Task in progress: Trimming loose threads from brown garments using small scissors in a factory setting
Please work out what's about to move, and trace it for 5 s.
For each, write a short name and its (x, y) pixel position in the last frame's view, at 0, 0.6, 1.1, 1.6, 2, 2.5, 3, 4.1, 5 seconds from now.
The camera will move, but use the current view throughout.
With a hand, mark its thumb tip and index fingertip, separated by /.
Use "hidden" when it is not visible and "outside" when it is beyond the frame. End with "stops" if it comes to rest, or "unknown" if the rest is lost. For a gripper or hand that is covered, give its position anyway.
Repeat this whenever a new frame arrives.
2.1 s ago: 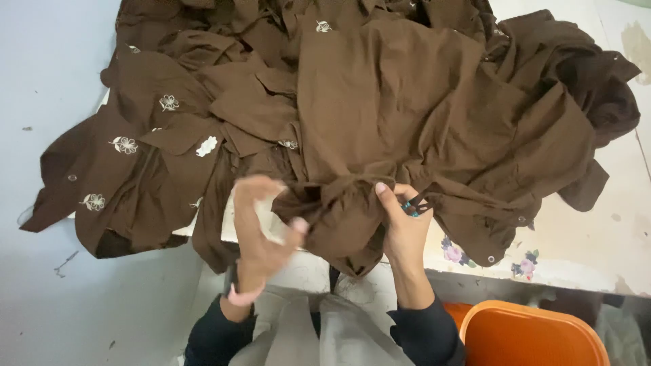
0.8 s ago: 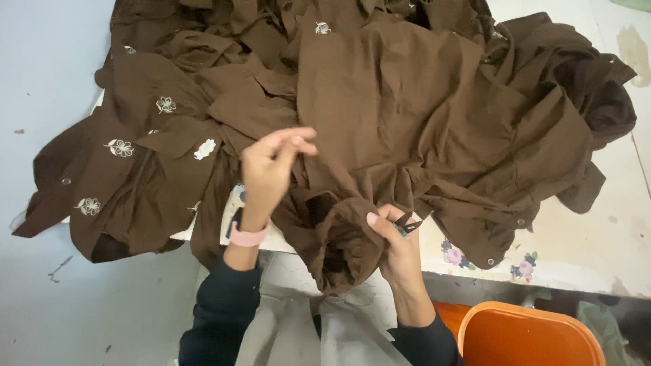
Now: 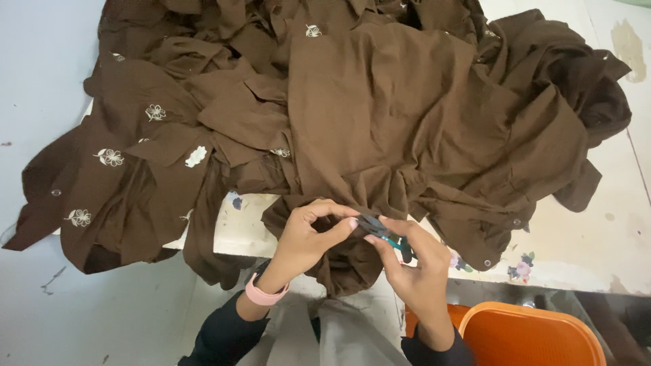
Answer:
teal-handled thread snips: (388, 236) (398, 232) (422, 228) (414, 237) (407, 230) (390, 242) (412, 228) (397, 212) (413, 216)
left hand: (353, 221)/(360, 218) (366, 234)/(369, 227) (334, 230)/(334, 237) (345, 224)/(312, 247) (352, 231)/(324, 252) (336, 240)/(328, 257) (357, 221)/(315, 238) (326, 261)/(327, 252) (339, 258)/(322, 267)
right hand: (371, 236)/(383, 226) (365, 235)/(379, 215) (393, 218)/(396, 223) (386, 228)/(390, 230) (382, 234)/(404, 211) (372, 234)/(385, 242) (379, 218)/(402, 189) (369, 202)/(364, 194) (382, 203)/(398, 232)

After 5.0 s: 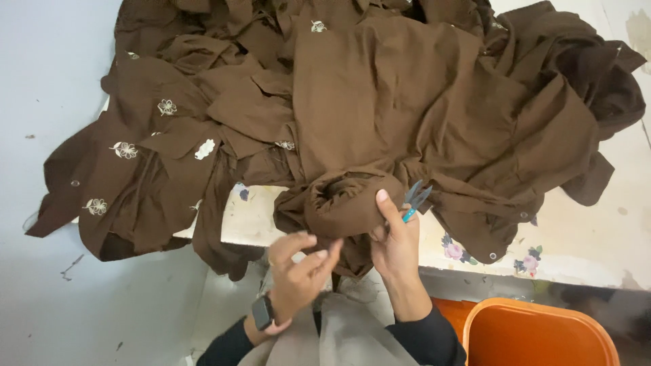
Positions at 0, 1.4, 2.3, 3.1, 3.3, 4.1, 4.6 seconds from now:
teal-handled thread snips: (412, 205) (356, 223) (388, 247) (385, 242) (373, 251) (363, 246) (339, 271)
left hand: (339, 247)/(320, 253) (339, 235)/(350, 196) (342, 246)/(352, 238) (321, 291)/(331, 268) (315, 250)/(318, 239) (300, 234)/(300, 214) (314, 257)/(293, 253)
right hand: (382, 193)/(398, 222) (354, 225)/(358, 216) (355, 246)/(347, 225) (369, 215)/(400, 216) (370, 241)/(362, 218) (352, 235)/(343, 231) (340, 252)/(319, 240)

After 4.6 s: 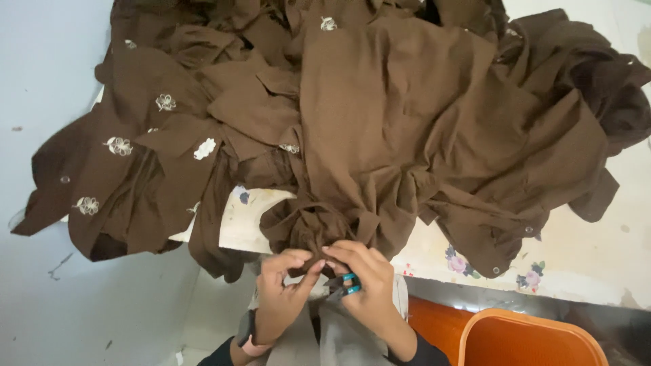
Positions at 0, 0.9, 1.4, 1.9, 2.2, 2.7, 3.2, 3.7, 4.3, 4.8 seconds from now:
teal-handled thread snips: (345, 286) (343, 307) (427, 300) (475, 279) (516, 230) (558, 181) (572, 196) (559, 213) (308, 279) (476, 171)
brown long-sleeved garment: (409, 130) (413, 132) (415, 135) (393, 125) (382, 119) (379, 112) (380, 114) (381, 116) (338, 126) (330, 118)
left hand: (319, 269)/(297, 265) (328, 284)/(328, 266) (93, 173)/(19, 193) unknown
right hand: (346, 265)/(326, 253) (337, 275)/(329, 271) (414, 267)/(430, 270) (475, 253)/(455, 245) (502, 210)/(516, 201) (537, 173)/(541, 180) (557, 185)/(559, 193) (572, 190)/(571, 194) (309, 276)/(282, 271) (474, 181)/(458, 157)

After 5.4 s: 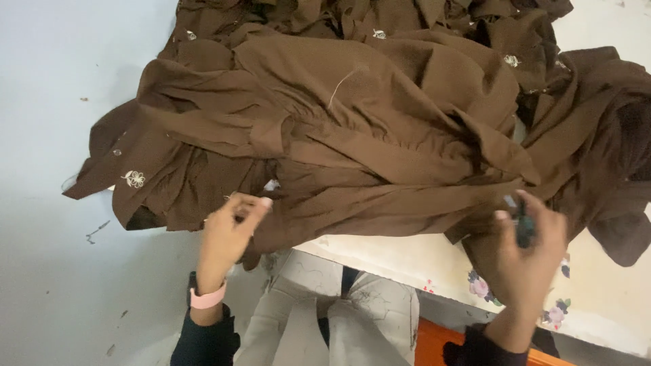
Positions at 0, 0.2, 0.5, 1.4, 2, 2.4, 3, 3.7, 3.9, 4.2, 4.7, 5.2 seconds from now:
teal-handled thread snips: (521, 222) (453, 233) (391, 254) (374, 258) (381, 259) (378, 258) (378, 253) (434, 251) (439, 277) (401, 262) (421, 257) (410, 263)
left hand: (267, 205)/(261, 208) (290, 221)/(280, 195) (315, 230)/(314, 195) (339, 242)/(346, 207) (340, 249)/(338, 240) (341, 253)/(346, 253) (357, 271)/(352, 271) (308, 225)/(319, 219) (335, 236)/(336, 241) (356, 247)/(340, 265) (372, 263)/(372, 266) (363, 255)/(354, 270)
right hand: (501, 216)/(519, 197) (434, 231)/(452, 208) (375, 255)/(383, 238) (363, 254)/(369, 248) (367, 258)/(369, 248) (363, 259)/(364, 248) (359, 250)/(368, 235) (421, 246)/(425, 236) (413, 262)/(424, 248) (387, 262)/(397, 247) (397, 250)/(393, 252) (393, 263)/(401, 252)

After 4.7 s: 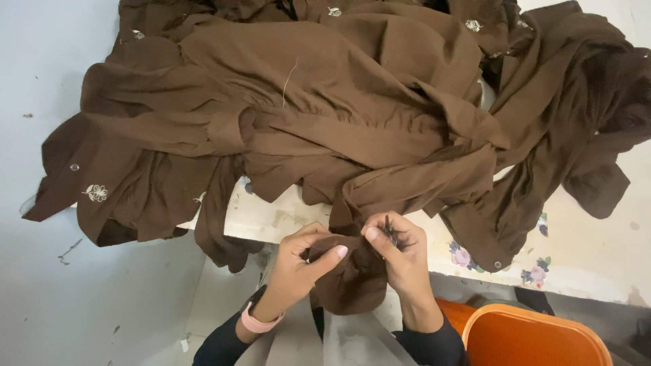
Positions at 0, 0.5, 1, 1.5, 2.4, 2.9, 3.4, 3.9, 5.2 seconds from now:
teal-handled thread snips: (392, 235) (381, 242) (377, 249) (385, 251) (367, 279) (375, 254) (356, 246) (365, 247) (419, 228)
left hand: (343, 248)/(345, 250) (335, 241)/(328, 257) (342, 247)/(327, 264) (342, 249)/(341, 255) (333, 248)/(325, 203) (323, 240)/(307, 191) (328, 242)/(306, 190) (327, 240)/(305, 189) (307, 232)/(312, 209)
right hand: (367, 231)/(364, 234) (365, 245)/(372, 233) (361, 247)/(365, 237) (362, 253)/(373, 230) (354, 263)/(346, 249) (360, 256)/(369, 243) (359, 247)/(359, 244) (360, 248)/(362, 238) (395, 214)/(395, 198)

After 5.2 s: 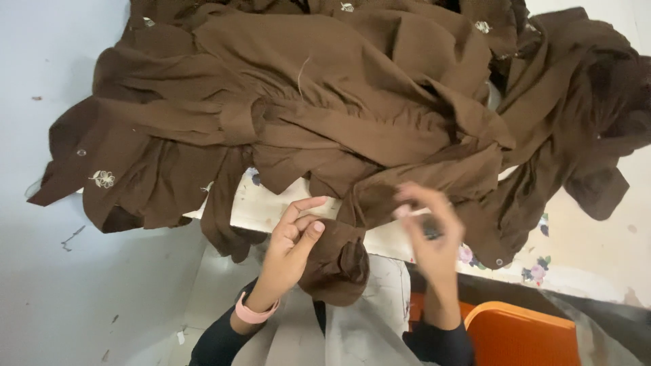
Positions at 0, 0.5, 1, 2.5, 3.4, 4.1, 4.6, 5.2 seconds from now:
teal-handled thread snips: (427, 224) (388, 262) (379, 255) (398, 249) (401, 247) (406, 256) (423, 260) (393, 252)
left hand: (315, 225)/(320, 203) (346, 253)/(346, 255) (352, 255)/(351, 260) (345, 277)/(345, 273) (343, 297)/(347, 288) (341, 295)/(345, 287) (348, 268)/(343, 273) (350, 236)/(352, 221)
right hand: (404, 210)/(405, 193) (367, 258)/(367, 257) (367, 253)/(374, 250) (378, 258)/(388, 244) (380, 254)/(367, 234) (378, 253)/(376, 254) (406, 245)/(394, 250) (376, 251)/(388, 240)

